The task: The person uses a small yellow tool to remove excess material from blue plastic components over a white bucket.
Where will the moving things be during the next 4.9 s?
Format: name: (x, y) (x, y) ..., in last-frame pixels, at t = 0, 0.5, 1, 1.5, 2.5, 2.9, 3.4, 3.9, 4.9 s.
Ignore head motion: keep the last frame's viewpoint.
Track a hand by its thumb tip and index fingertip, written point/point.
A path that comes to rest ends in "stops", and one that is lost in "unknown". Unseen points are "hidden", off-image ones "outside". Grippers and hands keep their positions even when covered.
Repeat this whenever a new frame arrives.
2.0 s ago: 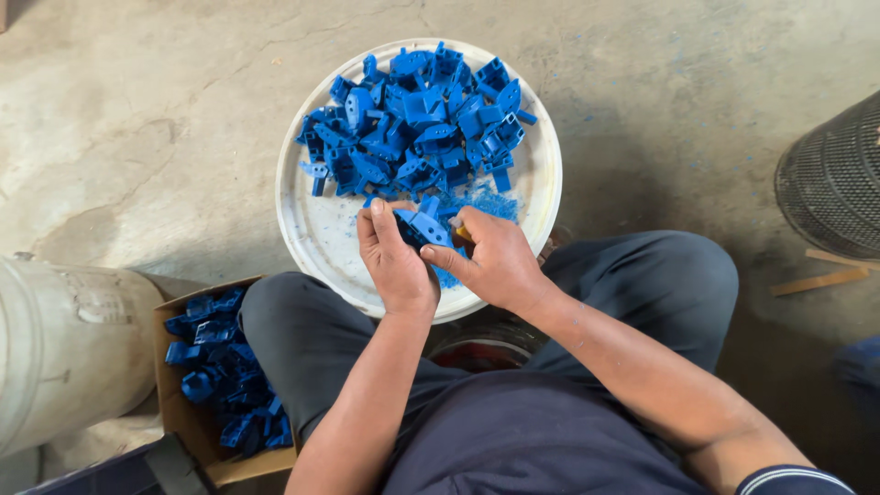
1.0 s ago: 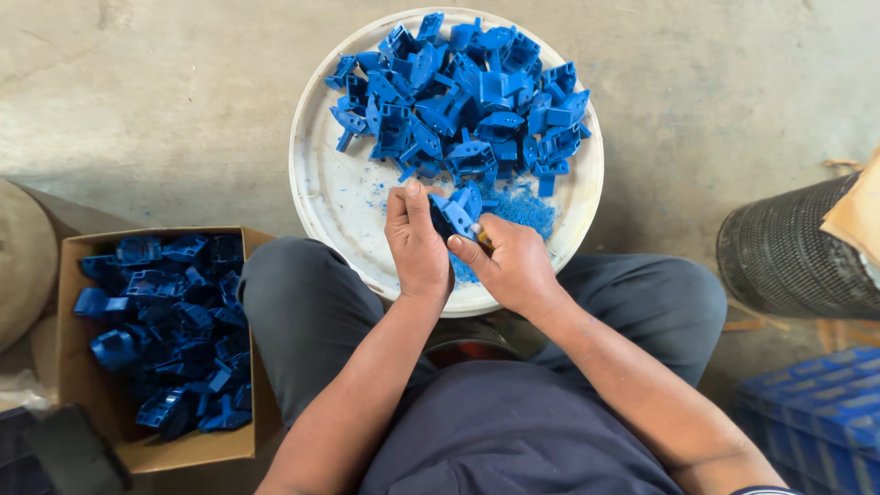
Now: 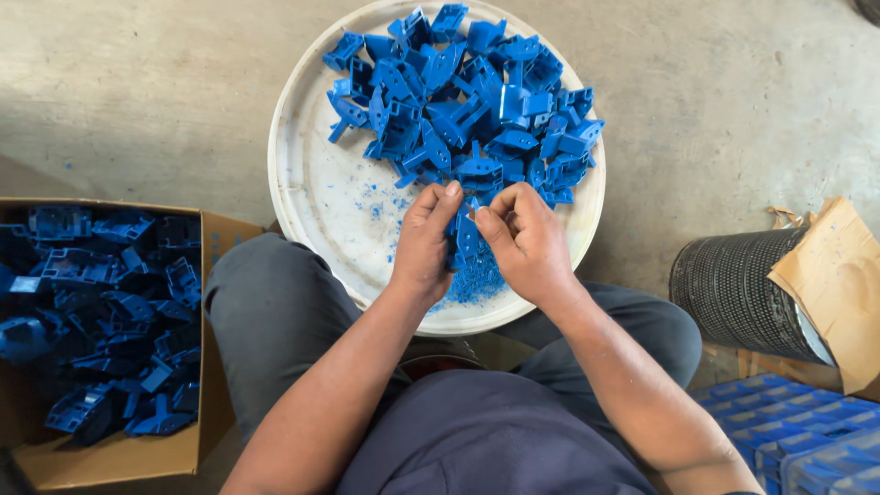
yellow utility knife: (494, 262) (496, 255) (497, 247) (486, 248) (487, 251) (486, 279) (514, 261) (499, 245) (512, 257)
left hand: (452, 185)/(457, 204) (455, 185)/(452, 209) (445, 180)/(449, 203) (456, 185)/(456, 209) (463, 187)/(463, 211) (462, 182)/(460, 205) (475, 199)/(476, 201) (452, 183)/(455, 210) (446, 185)/(463, 197)
right hand: (481, 214)/(498, 218) (481, 246)/(498, 249) (459, 267)/(485, 244) (452, 267)/(485, 249) (451, 271)/(488, 251) (452, 288)/(486, 291) (497, 240)/(499, 254) (461, 269)/(497, 248) (480, 264)/(494, 260)

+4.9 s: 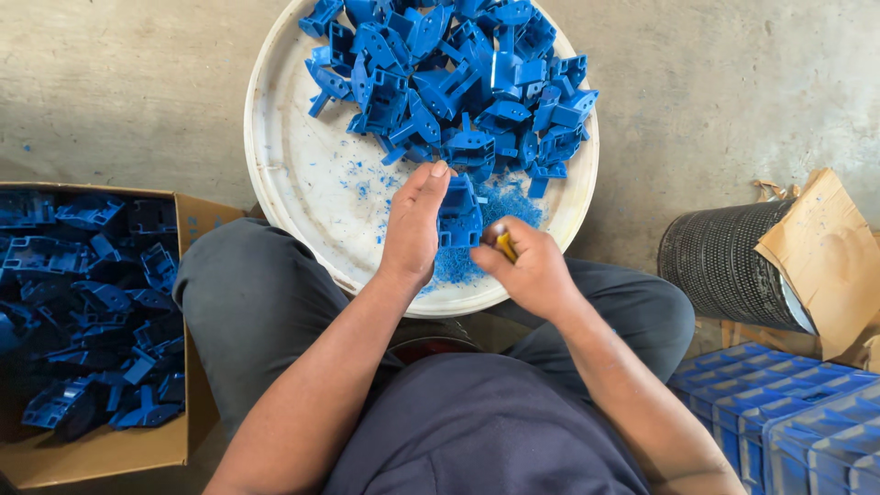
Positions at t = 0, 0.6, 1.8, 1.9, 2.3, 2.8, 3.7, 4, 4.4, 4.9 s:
blue plastic component: (458, 217) (468, 212) (447, 235) (449, 237) (449, 237) (446, 231) (453, 216) (445, 223) (452, 228) (444, 225)
yellow utility knife: (505, 245) (487, 251) (448, 274) (462, 265) (457, 265) (458, 269) (473, 242) (464, 252) (448, 264) (464, 251)
left hand: (437, 170)/(454, 183) (459, 187)/(456, 206) (444, 212)/(437, 209) (446, 216)/(439, 213) (447, 216)/(441, 213) (435, 209)/(434, 208) (449, 184)/(446, 188) (438, 197)/(436, 203) (443, 205)/(437, 210) (434, 201)/(431, 205)
right hand: (472, 252)/(486, 248) (474, 213)/(471, 215) (460, 293)/(445, 279) (469, 283)/(458, 270) (465, 284)/(458, 271) (468, 292)/(465, 262) (479, 266)/(473, 232) (476, 271)/(466, 244) (463, 281)/(438, 259) (469, 273)/(466, 238)

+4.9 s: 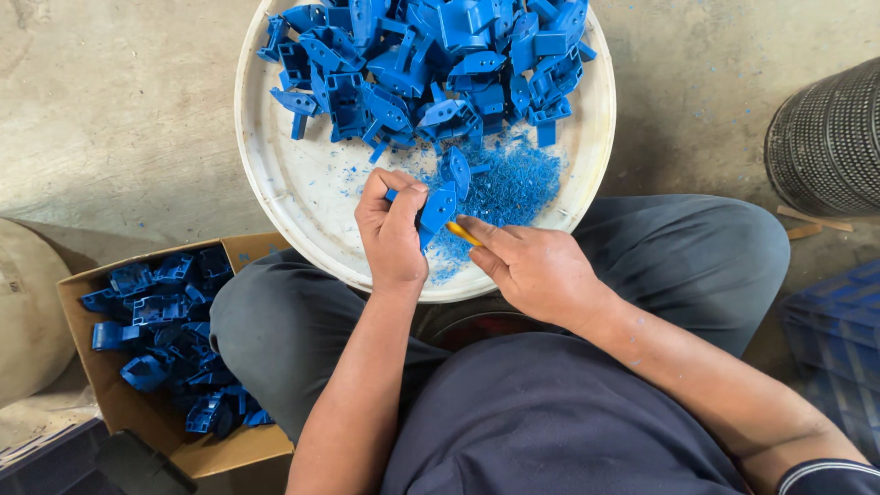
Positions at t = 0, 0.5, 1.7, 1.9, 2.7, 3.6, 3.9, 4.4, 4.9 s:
blue plastic component: (436, 212) (437, 209) (443, 211) (436, 208) (428, 217) (429, 232) (432, 236) (426, 226) (421, 224)
yellow utility knife: (462, 234) (459, 237) (468, 238) (481, 231) (461, 182) (462, 242) (460, 247) (455, 235) (453, 236)
left hand: (418, 190)/(412, 197) (417, 188)/(413, 196) (425, 192)/(421, 200) (415, 186)/(411, 195) (390, 184)/(418, 184) (454, 281)/(449, 217) (451, 279)/(454, 225) (464, 257)/(446, 209) (459, 260)/(445, 215)
right hand: (472, 256)/(463, 218) (470, 257)/(464, 223) (480, 255)/(477, 242) (494, 249)/(494, 240) (451, 212)/(464, 224) (477, 253)/(474, 233) (472, 258)/(473, 236) (474, 249)/(465, 222) (467, 249)/(463, 224)

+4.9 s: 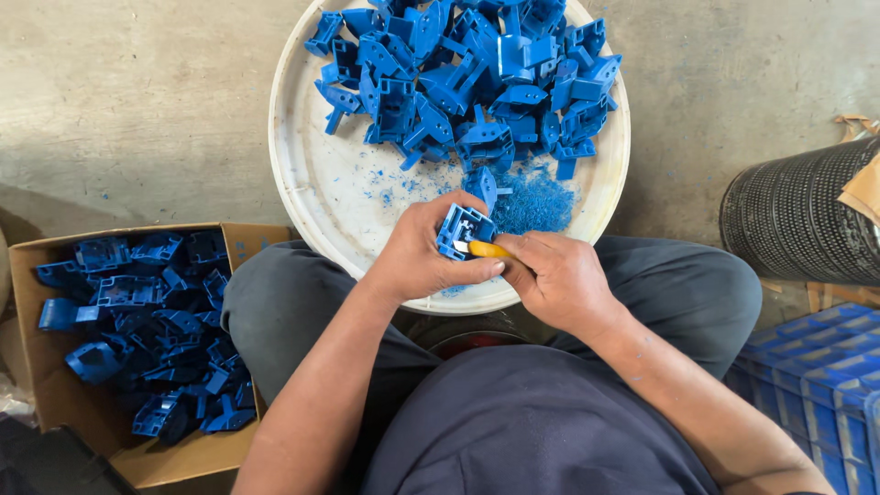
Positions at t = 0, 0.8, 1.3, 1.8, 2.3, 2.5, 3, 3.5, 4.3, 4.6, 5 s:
yellow utility knife: (485, 249) (503, 238) (505, 246) (501, 242) (503, 237) (504, 239) (504, 238) (501, 239) (503, 227) (498, 232) (492, 233)
left hand: (500, 270)/(487, 227) (508, 265)/(482, 209) (507, 272)/(490, 218) (510, 261)/(490, 216) (484, 250)/(484, 206) (485, 251)/(488, 210) (486, 253)/(488, 212) (486, 254)/(489, 213) (512, 248)/(484, 210) stops
right hand: (497, 263)/(497, 239) (514, 253)/(508, 237) (511, 259)/(509, 239) (509, 254)/(510, 232) (516, 242)/(516, 235) (515, 242)/(516, 237) (516, 242)/(517, 236) (509, 243)/(513, 236) (519, 236)/(512, 235) (520, 244)/(511, 245) (518, 244)/(505, 242)

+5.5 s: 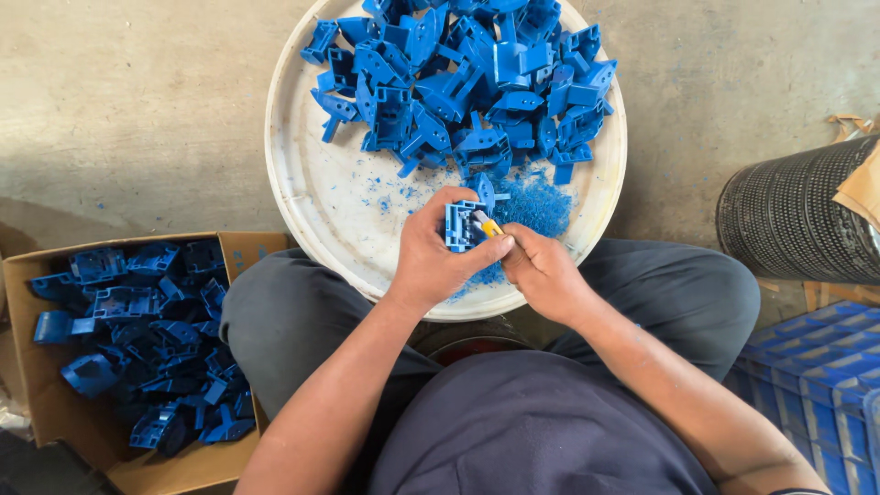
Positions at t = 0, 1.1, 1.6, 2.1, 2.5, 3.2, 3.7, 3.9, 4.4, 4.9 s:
blue plastic component: (465, 226) (473, 235) (469, 232) (472, 233) (473, 234) (472, 235) (472, 244) stops
yellow utility knife: (491, 228) (493, 234) (488, 238) (503, 240) (502, 240) (498, 243) (490, 252) (489, 255) (504, 255) (501, 254)
left hand: (506, 241)/(483, 207) (509, 251)/(479, 208) (503, 247)/(481, 209) (508, 257)/(491, 216) (504, 258)/(489, 215) (504, 260)/(488, 215) (492, 267)/(491, 226) (491, 272)/(492, 230) (491, 276)/(491, 231) (501, 276)/(496, 234)
right hand: (497, 244)/(495, 252) (509, 248)/(497, 231) (504, 252)/(496, 240) (510, 254)/(503, 225) (508, 251)/(504, 222) (510, 252)/(503, 231) (503, 257)/(504, 265) (500, 259)/(507, 272) (502, 268)/(506, 243) (500, 264)/(502, 246)

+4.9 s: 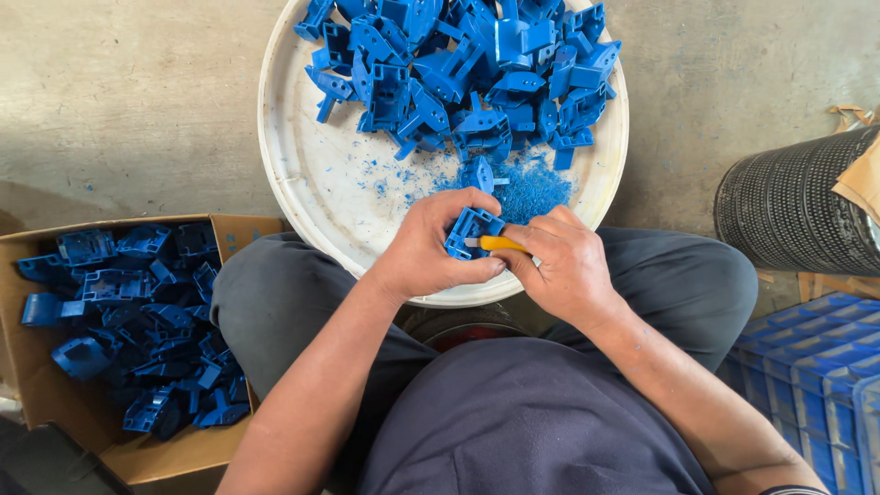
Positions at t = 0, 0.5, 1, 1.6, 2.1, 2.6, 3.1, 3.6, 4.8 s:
blue plastic component: (473, 234) (471, 231) (472, 230) (473, 226) (479, 231) (481, 229) (477, 204) (481, 191) (475, 200)
yellow utility knife: (499, 243) (503, 246) (497, 247) (503, 241) (499, 241) (506, 234) (557, 218) (544, 184) (551, 194)
left hand: (500, 266)/(495, 223) (492, 268)/(495, 225) (497, 266)/(494, 220) (502, 264)/(496, 211) (504, 270)/(502, 218) (513, 261)/(499, 207) (504, 231)/(478, 173) (461, 179)/(454, 147) (488, 180)/(497, 166)
right hand: (499, 254)/(501, 236) (504, 257)/(505, 240) (500, 259)/(500, 240) (507, 254)/(506, 236) (507, 249)/(509, 240) (518, 239)/(516, 243) (529, 229)/(529, 194) (510, 203)/(506, 175) (551, 200)/(515, 205)

